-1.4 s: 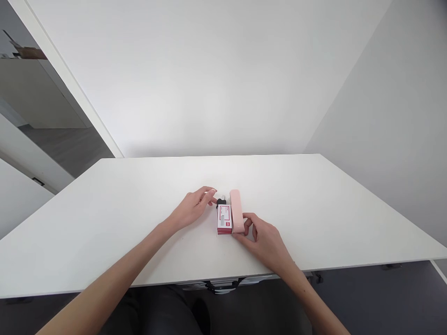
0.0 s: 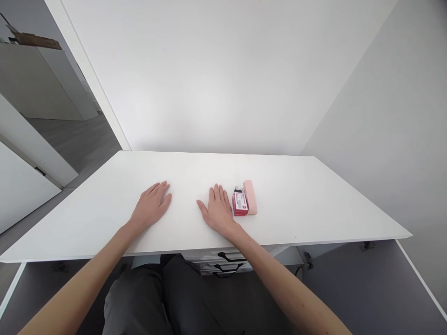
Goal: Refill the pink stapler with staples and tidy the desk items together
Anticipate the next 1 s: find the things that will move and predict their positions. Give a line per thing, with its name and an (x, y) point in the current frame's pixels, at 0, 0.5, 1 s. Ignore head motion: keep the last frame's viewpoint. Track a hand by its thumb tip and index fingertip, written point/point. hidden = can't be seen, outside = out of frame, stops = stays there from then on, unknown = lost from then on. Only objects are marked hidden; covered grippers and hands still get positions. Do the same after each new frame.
pink stapler: (251, 196) (260, 195) (284, 188)
red and white staple box: (240, 203) (250, 200) (275, 194)
black binder clip: (238, 190) (243, 189) (266, 183)
right hand: (199, 201)/(212, 189) (214, 197)/(224, 186) (242, 188)/(249, 179)

